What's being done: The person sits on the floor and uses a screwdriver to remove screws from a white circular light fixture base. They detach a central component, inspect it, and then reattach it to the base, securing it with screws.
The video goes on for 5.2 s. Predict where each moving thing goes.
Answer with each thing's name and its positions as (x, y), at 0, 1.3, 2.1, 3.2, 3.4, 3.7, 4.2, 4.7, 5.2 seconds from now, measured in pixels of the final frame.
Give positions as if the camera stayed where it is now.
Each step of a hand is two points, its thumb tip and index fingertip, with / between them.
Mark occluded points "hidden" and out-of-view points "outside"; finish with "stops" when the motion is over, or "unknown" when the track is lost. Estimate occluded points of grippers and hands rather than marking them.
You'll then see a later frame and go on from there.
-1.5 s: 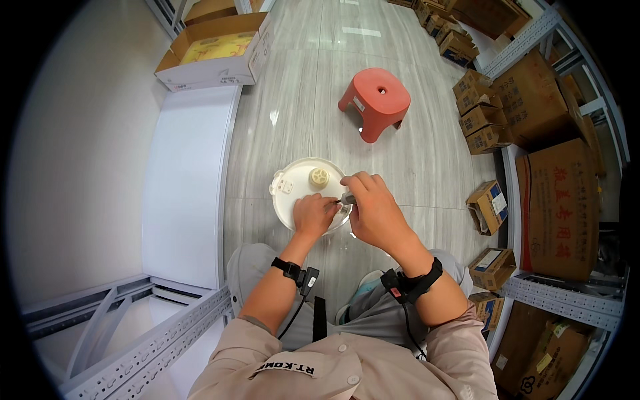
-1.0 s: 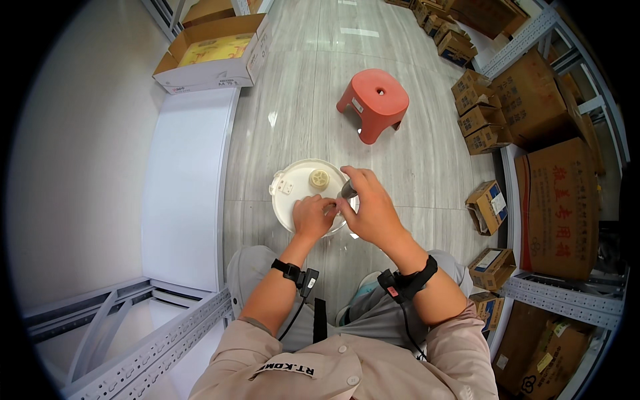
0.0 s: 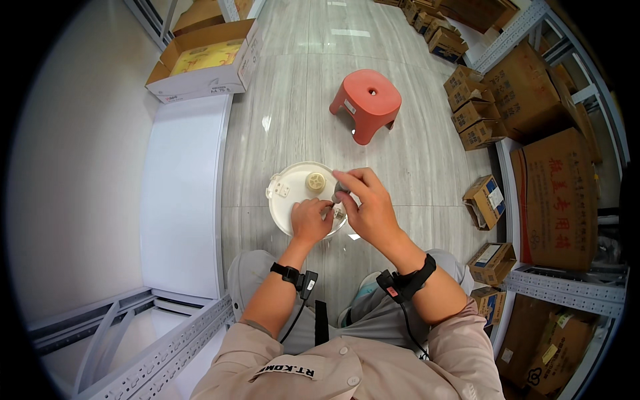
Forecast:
gray-handled screwdriver: (340, 190) (344, 189) (359, 173) (361, 176) (360, 183) (357, 189) (354, 189) (352, 191) (351, 200)
right hand: (343, 197)/(337, 173) (341, 196)/(344, 161) (360, 180)/(374, 148) (360, 182)/(373, 154) (356, 189)/(369, 166) (353, 194)/(366, 175) (354, 196)/(362, 174) (355, 199)/(357, 177) (348, 208)/(356, 201)

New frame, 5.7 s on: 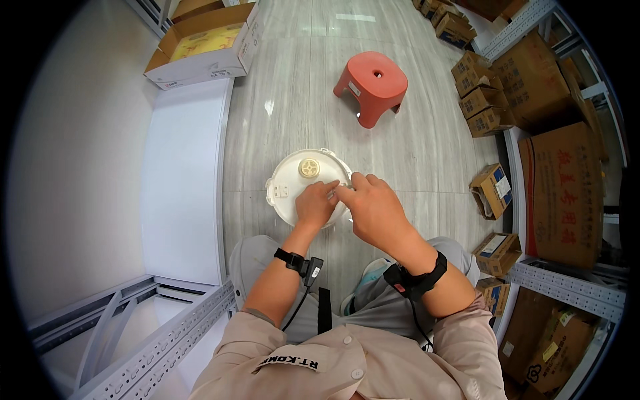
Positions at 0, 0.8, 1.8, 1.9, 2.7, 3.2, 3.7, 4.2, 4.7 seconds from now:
gray-handled screwdriver: (350, 187) (353, 186) (351, 189) (353, 190) (358, 185) (356, 185) (356, 186) (358, 180) (362, 175)
left hand: (339, 194)/(336, 184) (340, 194)/(336, 184) (341, 194)/(339, 184) (341, 194)/(338, 185) (340, 195)/(338, 186) (340, 194)/(339, 188) (340, 194)/(339, 189) (339, 189)/(336, 186) (316, 176)/(321, 180)
right hand: (352, 202)/(345, 192) (360, 199)/(359, 183) (354, 193)/(356, 182) (356, 191)/(357, 181) (366, 199)/(365, 182) (361, 196)/(359, 179) (355, 192)/(354, 173) (352, 184)/(360, 163) (358, 177)/(368, 161)

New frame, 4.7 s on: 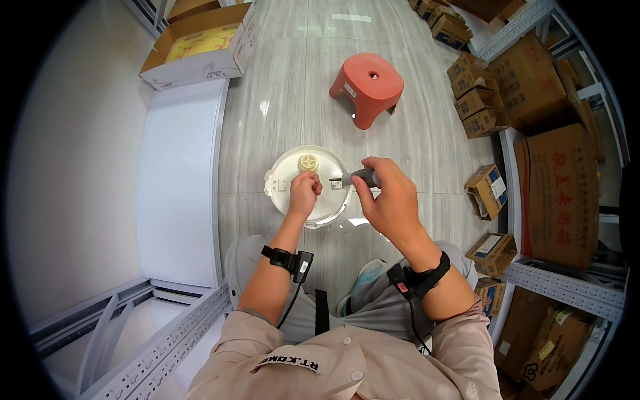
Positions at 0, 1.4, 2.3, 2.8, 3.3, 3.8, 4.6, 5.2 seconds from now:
gray-handled screwdriver: (359, 178) (356, 187) (354, 197) stops
left hand: (313, 178)/(318, 182) (336, 193)/(336, 183) stops
right hand: (355, 180)/(365, 164) (357, 189)/(360, 178) (356, 208)/(363, 203) (357, 210)/(360, 198) (359, 213)/(363, 195) (355, 209)/(360, 192) (352, 208)/(360, 195) (353, 207)/(358, 188)

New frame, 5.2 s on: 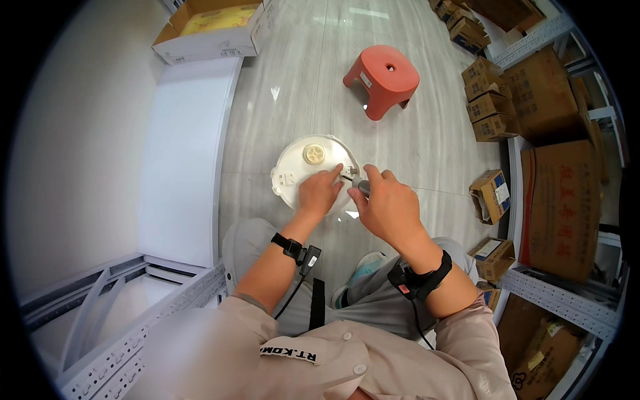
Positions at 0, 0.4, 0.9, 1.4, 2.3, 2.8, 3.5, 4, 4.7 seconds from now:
gray-handled screwdriver: (362, 186) (361, 187) (360, 189) (360, 196) (367, 178) (371, 173) (376, 178) (396, 175) (356, 183)
left hand: (342, 184)/(342, 166) (342, 184)/(342, 168) (340, 183)/(342, 174) (338, 179)/(337, 176) (340, 175)/(332, 179) (341, 177)/(334, 174) (337, 170)/(330, 179) (337, 159)/(340, 165) (330, 164)/(338, 171)
right hand: (361, 193)/(368, 174) (366, 196)/(367, 181) (359, 200)/(365, 181) (368, 202)/(358, 184) (365, 187)/(370, 168) (368, 182)/(373, 165) (374, 188)/(378, 169) (386, 179)/(409, 151) (349, 189)/(360, 163)

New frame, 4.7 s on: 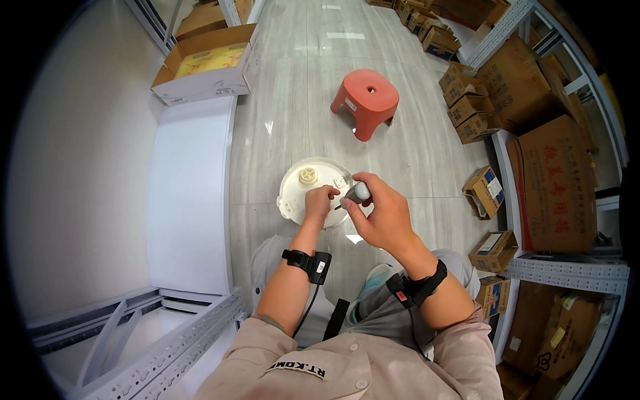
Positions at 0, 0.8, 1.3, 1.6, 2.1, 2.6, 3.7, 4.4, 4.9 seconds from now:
gray-handled screwdriver: (355, 195) (357, 198) (364, 203) (367, 203) (375, 208) (402, 186) (394, 204) (397, 193) (395, 189)
white circular fixture base: (316, 192) (316, 192) (317, 193) (319, 193) (325, 189) (342, 182) (339, 207) (341, 200) (344, 191)
cream round spoked component: (308, 176) (308, 176) (307, 176) (308, 177) (314, 171) (319, 157) (329, 178) (327, 171) (315, 175)
left hand: (329, 186)/(337, 192) (324, 179)/(329, 178) (319, 181)/(298, 174) (320, 182)/(300, 175) (326, 177)/(310, 166) (334, 165)/(316, 146) (344, 174)/(323, 170) (326, 167)/(323, 160) (303, 159)/(325, 169)
right hand: (349, 202)/(356, 177) (357, 210)/(353, 183) (363, 214)/(360, 187) (361, 207)/(363, 176) (368, 204)/(369, 181) (384, 180)/(387, 162) (373, 212)/(367, 196) (375, 200)/(369, 185) (373, 195)/(368, 179)

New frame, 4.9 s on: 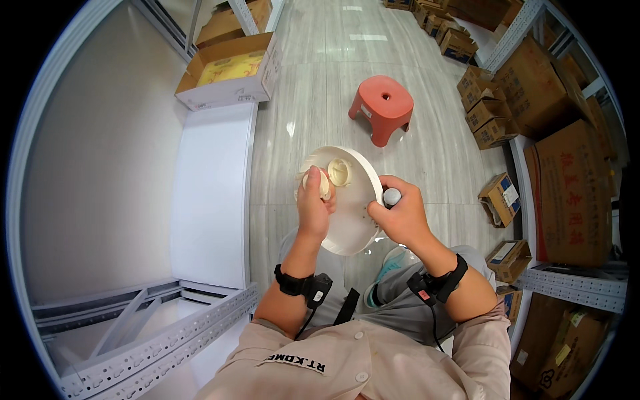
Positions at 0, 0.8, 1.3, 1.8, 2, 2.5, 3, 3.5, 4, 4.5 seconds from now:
gray-handled screwdriver: (392, 198) (397, 192) (395, 193) (395, 193) (394, 194) (395, 197) (373, 195) (364, 200) (357, 199) (351, 198)
white circular fixture base: (342, 200) (344, 187) (340, 191) (338, 190) (336, 190) (338, 193) (335, 205) (333, 202) (322, 204) (322, 204)
cream round spoked component: (318, 184) (322, 189) (312, 196) (314, 196) (313, 196) (315, 196) (305, 206) (317, 217) (316, 222) (318, 225)
left hand: (308, 169)/(329, 178) (321, 183)/(334, 180) (289, 178)/(325, 184) (292, 177)/(324, 188) (293, 177)/(325, 186) (298, 178)/(325, 190) (291, 189)/(311, 203) (305, 201)/(325, 214) (294, 199)/(326, 224) (295, 204)/(331, 221)
right hand: (370, 204)/(367, 188) (376, 194)/(375, 177) (375, 194)/(373, 178) (375, 193)/(373, 178) (374, 194)/(373, 179) (376, 198)/(374, 183) (366, 199)/(368, 191) (365, 204)/(367, 193) (334, 218)/(325, 202) (334, 235)/(328, 225)

